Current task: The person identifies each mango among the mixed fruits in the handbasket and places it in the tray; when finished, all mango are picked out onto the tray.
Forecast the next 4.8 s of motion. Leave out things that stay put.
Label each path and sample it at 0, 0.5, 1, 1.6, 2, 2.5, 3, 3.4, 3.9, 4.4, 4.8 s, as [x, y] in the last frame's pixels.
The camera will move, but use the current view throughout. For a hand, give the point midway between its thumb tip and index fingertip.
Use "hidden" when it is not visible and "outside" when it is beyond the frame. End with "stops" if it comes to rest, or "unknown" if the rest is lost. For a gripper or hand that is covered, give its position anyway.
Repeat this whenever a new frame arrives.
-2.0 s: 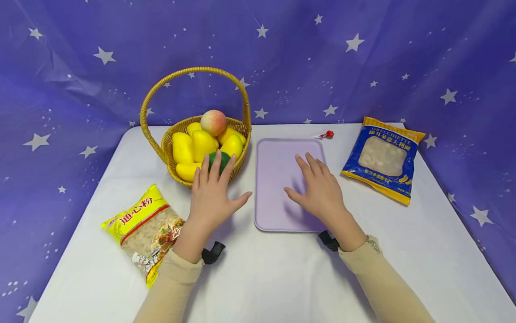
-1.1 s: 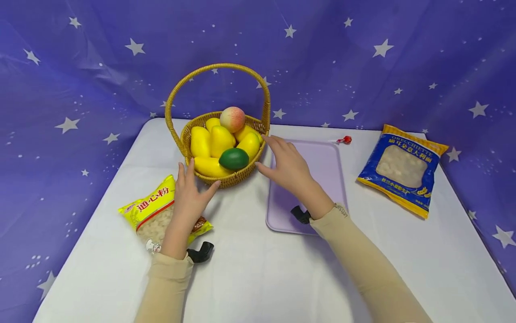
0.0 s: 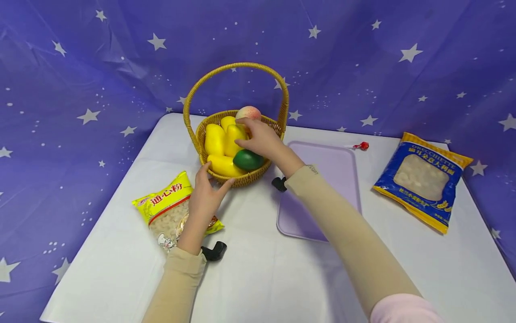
yellow mango: [235, 140] [234, 140] [234, 140] [256, 117] [289, 125] [305, 149] [297, 161] [299, 155] stops
right hand: [233, 130] [229, 132] [229, 132] [259, 105] [291, 112] [309, 133] [299, 145] [301, 140] [300, 139] [302, 136] [282, 135]

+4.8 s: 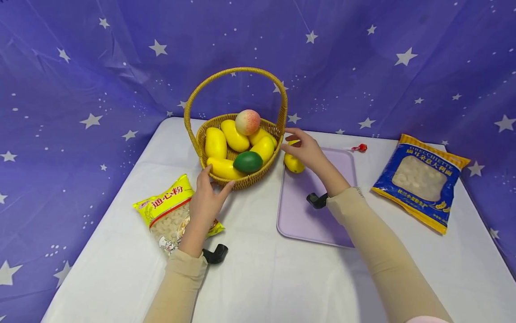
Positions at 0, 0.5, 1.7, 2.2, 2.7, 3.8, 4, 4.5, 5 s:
yellow mango: [263, 149] [263, 149] [261, 150] [260, 148] [257, 148] [253, 147] [253, 146] [259, 141] [283, 139]
right hand: [281, 137] [268, 141] [260, 145] [260, 144] [258, 143] [255, 143] [256, 142] [264, 134] [295, 128]

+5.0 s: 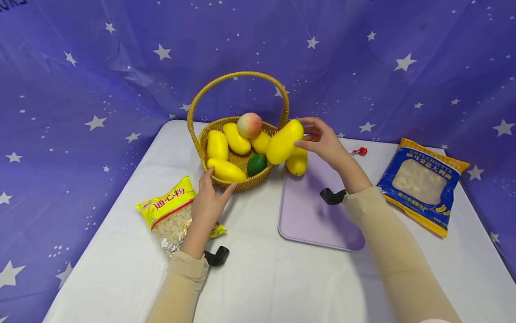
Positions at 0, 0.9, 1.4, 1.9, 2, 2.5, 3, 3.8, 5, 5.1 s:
yellow mango: [285, 142] [322, 164] stops
right hand: [296, 131] [327, 151] [328, 147] [332, 150] [333, 148] [323, 137] [267, 153] [226, 167] stops

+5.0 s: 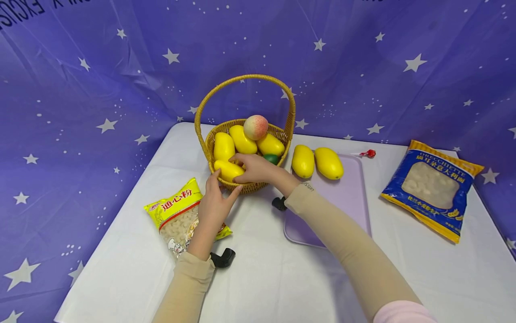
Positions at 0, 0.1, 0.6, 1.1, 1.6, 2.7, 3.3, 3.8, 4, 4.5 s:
yellow mango: [231, 171] [231, 171] [234, 166] [248, 154] [282, 146] [362, 161] [354, 166] stops
right hand: [229, 171] [230, 171] [233, 163] [247, 149] [283, 140] [369, 157] [362, 160] [358, 160] [358, 161] [362, 163]

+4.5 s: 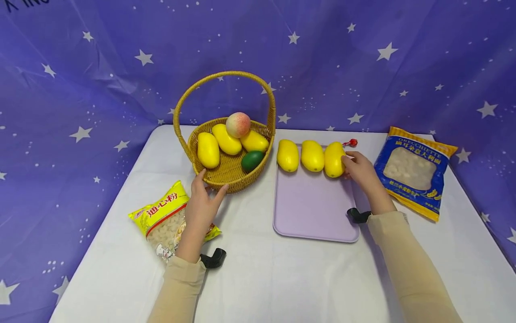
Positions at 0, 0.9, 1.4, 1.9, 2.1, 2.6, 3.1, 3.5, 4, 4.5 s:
right hand: [344, 154] [305, 139] [261, 141] [225, 153] [216, 155] [210, 157] [208, 154] [208, 151] stops

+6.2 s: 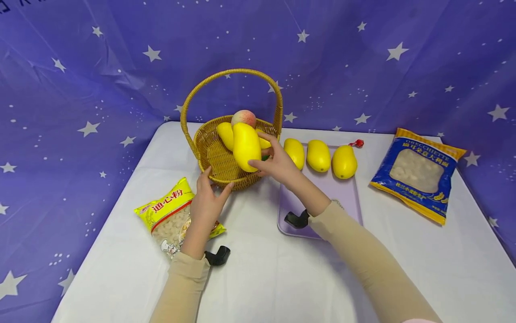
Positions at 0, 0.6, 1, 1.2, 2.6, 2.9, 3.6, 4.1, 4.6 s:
yellow mango: [247, 147] [281, 163] [297, 182] [299, 191] [289, 197] [289, 193] [289, 195] stops
right hand: [251, 147] [287, 164] [303, 183] [306, 192] [295, 201] [295, 197] [297, 200] [306, 198] [293, 160]

